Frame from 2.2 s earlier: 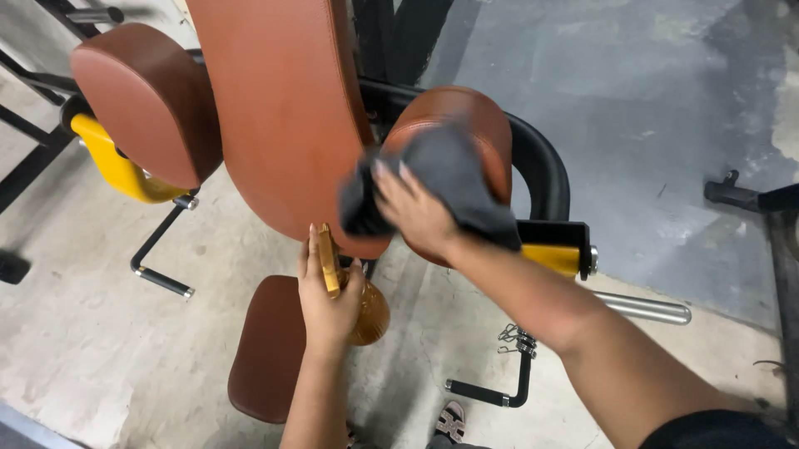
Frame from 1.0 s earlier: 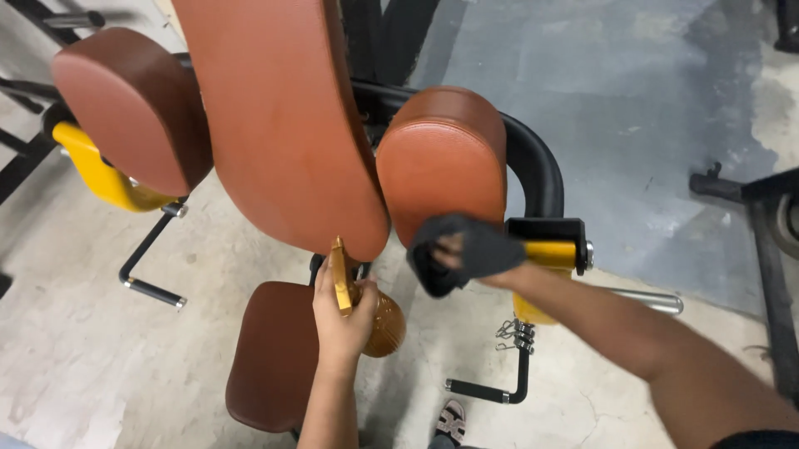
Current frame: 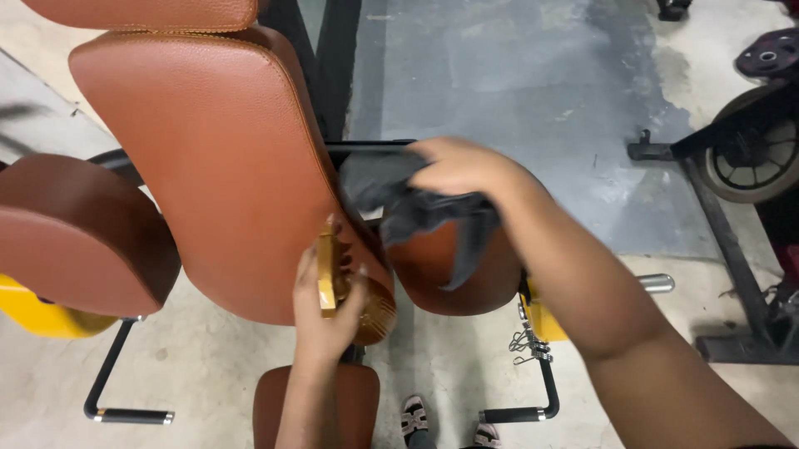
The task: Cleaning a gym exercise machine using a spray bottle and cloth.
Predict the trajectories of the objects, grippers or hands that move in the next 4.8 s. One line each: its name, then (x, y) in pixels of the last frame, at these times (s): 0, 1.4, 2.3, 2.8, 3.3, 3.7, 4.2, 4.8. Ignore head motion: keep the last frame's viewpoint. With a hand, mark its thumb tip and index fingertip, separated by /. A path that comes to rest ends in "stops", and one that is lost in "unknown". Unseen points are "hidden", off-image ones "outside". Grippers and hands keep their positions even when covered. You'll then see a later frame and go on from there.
amber spray bottle with gold trigger: (356, 297) (326, 304) (343, 314) (345, 314) (368, 324) (402, 337) (449, 347) (500, 428)
dark gray cloth: (412, 206) (414, 221) (440, 216) (416, 197) (526, 243) (524, 230) (490, 263) (508, 195)
left hand: (359, 271)/(338, 229) (333, 279)/(311, 230) (352, 292)/(335, 246) (354, 294)/(333, 239) (380, 304)/(368, 248) (415, 314)/(401, 259) (456, 323)/(443, 275) (493, 397)/(466, 369)
right hand: (416, 184)/(402, 172) (388, 258)/(384, 231) (403, 254)/(408, 221) (416, 157)/(411, 133) (546, 217)/(529, 213) (514, 214)/(522, 205) (489, 274)/(492, 252) (508, 218)/(502, 194)

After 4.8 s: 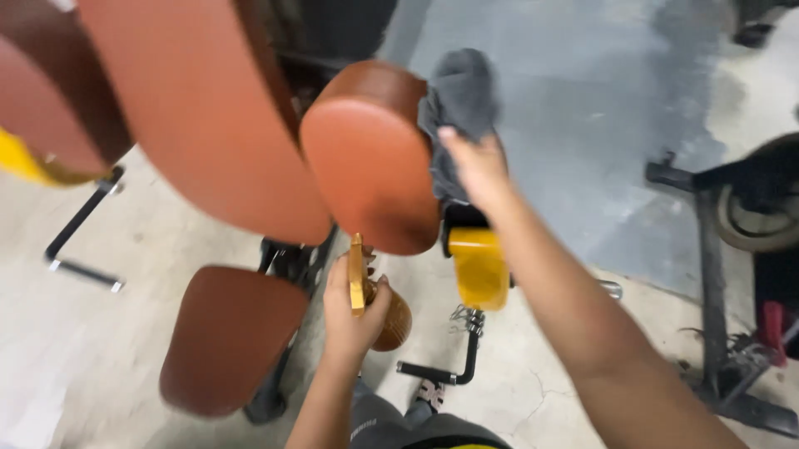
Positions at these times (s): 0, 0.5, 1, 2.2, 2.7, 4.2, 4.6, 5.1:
amber spray bottle with gold trigger: (378, 306) (326, 353) (280, 364) (201, 336) (73, 213) outside outside outside
dark gray cloth: (459, 115) (416, 223) (357, 248) (388, 285) (254, 204) (128, 142) (1, 40) (133, 169)
left hand: (381, 280)/(366, 251) (329, 328)/(309, 299) (287, 346)/(268, 318) (206, 322)/(179, 292) (79, 197)/(56, 166) outside outside outside
right hand: (451, 136)/(457, 116) (419, 243)/(419, 228) (329, 264)/(313, 243) (363, 292)/(357, 286) (245, 195)/(262, 167) (115, 163)/(96, 153) outside (104, 175)/(91, 163)

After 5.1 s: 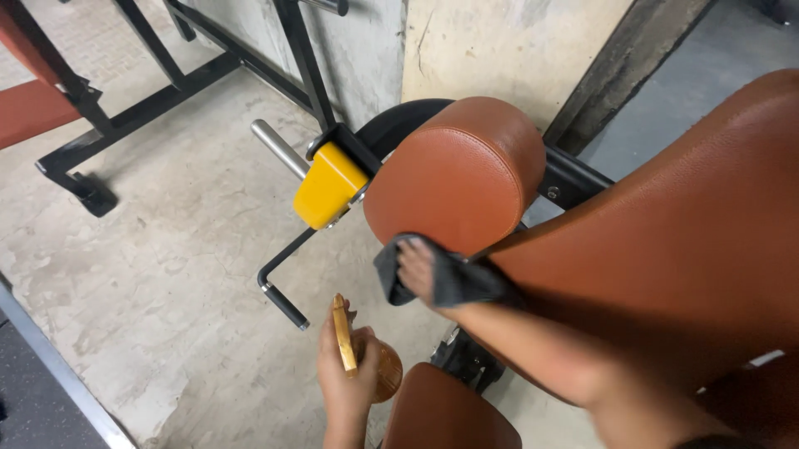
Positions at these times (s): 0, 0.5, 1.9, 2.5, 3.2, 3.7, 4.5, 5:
amber spray bottle with gold trigger: (367, 358) (386, 338) (356, 344) (332, 367) (347, 381) (394, 382) (417, 424) outside
dark gray cloth: (439, 273) (478, 231) (478, 159) (430, 153) (495, 174) (445, 281) (488, 215) (473, 197)
left hand: (369, 337)/(337, 300) (390, 316)/(366, 283) (357, 329)/(334, 291) (333, 349)/(295, 319) (352, 356)/(321, 319) (400, 360)/(375, 323) (423, 400)/(395, 363) outside/(367, 422)
right hand: (409, 272)/(400, 256) (463, 244)/(456, 225) (410, 152)/(424, 125) (383, 203)/(389, 171) (483, 169)/(500, 129) (466, 251)/(458, 247) (451, 231)/(445, 199) (452, 219)/(428, 196)

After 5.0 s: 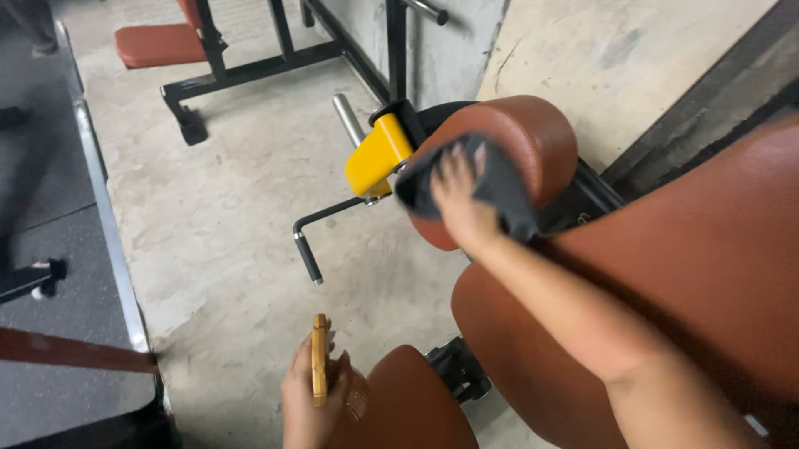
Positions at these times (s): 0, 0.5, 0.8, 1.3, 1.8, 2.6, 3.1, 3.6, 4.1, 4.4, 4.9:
amber spray bottle with gold trigger: (337, 380) (338, 400) (322, 351) (270, 266) (228, 223) (278, 161) (345, 146) (319, 126) (277, 109) (266, 112) (281, 123)
dark gray cloth: (472, 187) (447, 222) (462, 207) (475, 155) (463, 147) (419, 144) (426, 200) (401, 98) (394, 133) (394, 121) (385, 102)
left hand: (347, 360)/(324, 326) (345, 378)/(322, 345) (332, 333)/(314, 300) (284, 255)/(283, 227) (243, 212)/(252, 188) (288, 158)/(300, 137) (360, 141)/(364, 130) (332, 129)/(342, 94) (286, 113)/(302, 90) (276, 114)/(293, 92) (291, 125)/(305, 99)
right hand: (449, 201)/(435, 176) (419, 232)/(415, 209) (444, 214)/(439, 197) (439, 171)/(442, 134) (426, 165)/(431, 127) (403, 141)/(404, 116) (413, 212)/(434, 190) (391, 108)/(412, 84) (376, 139)/(389, 128) (382, 124)/(399, 115) (375, 109)/(390, 101)

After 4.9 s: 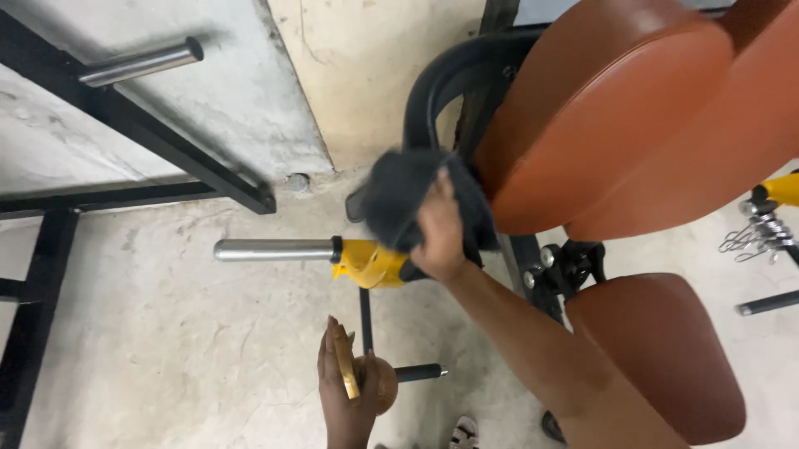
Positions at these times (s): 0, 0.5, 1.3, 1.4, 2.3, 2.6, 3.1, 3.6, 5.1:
amber spray bottle with gold trigger: (363, 374) (380, 349) (292, 372) (285, 374) (298, 369) (320, 353) (330, 343) (354, 318) (313, 363)
dark gray cloth: (418, 202) (406, 222) (388, 295) (377, 299) (378, 283) (418, 258) (446, 290) (432, 304) (434, 295)
left hand: (368, 358)/(331, 320) (386, 334)/(348, 294) (300, 361)/(281, 325) (295, 364)/(272, 328) (305, 356)/(280, 319) (331, 347)/(307, 306) (338, 340)/(318, 300) (366, 314)/(351, 281) (320, 353)/(306, 319)
right hand: (417, 220)/(428, 194) (388, 254)/(401, 223) (356, 307)/(353, 296) (346, 300)/(342, 284) (370, 302)/(351, 280) (389, 271)/(400, 251) (427, 278)/(430, 266) (424, 249)/(414, 247) (437, 285)/(429, 267)

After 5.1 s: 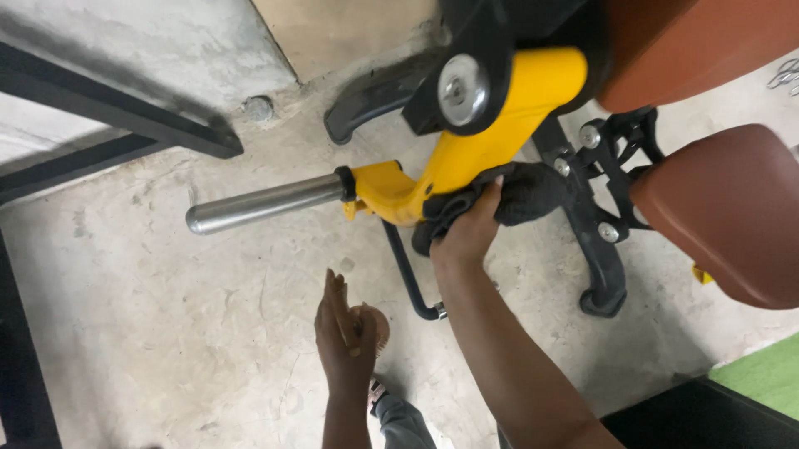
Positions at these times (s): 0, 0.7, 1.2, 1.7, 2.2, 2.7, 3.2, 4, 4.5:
amber spray bottle with gold trigger: (358, 324) (360, 344) (387, 310) (398, 310) (391, 322) (408, 326) (420, 327) (442, 327) (436, 337)
dark gray cloth: (497, 197) (386, 239) (493, 233) (397, 240) (411, 265) (479, 275) (445, 299) (457, 299) (505, 281)
left hand: (362, 310)/(331, 271) (367, 335)/(347, 303) (397, 301)/(390, 276) (406, 310)/(394, 280) (398, 315)/(372, 285) (414, 319)/(396, 288) (429, 325)/(409, 294) (443, 322)/(434, 288) (441, 331)/(428, 297)
right hand: (500, 182)/(480, 161) (439, 203)/(412, 187) (528, 206)/(501, 193) (391, 236)/(397, 227) (407, 290)/(423, 264) (479, 287)/(479, 280) (449, 329)/(452, 303) (452, 310)/(453, 299) (513, 278)/(511, 282)

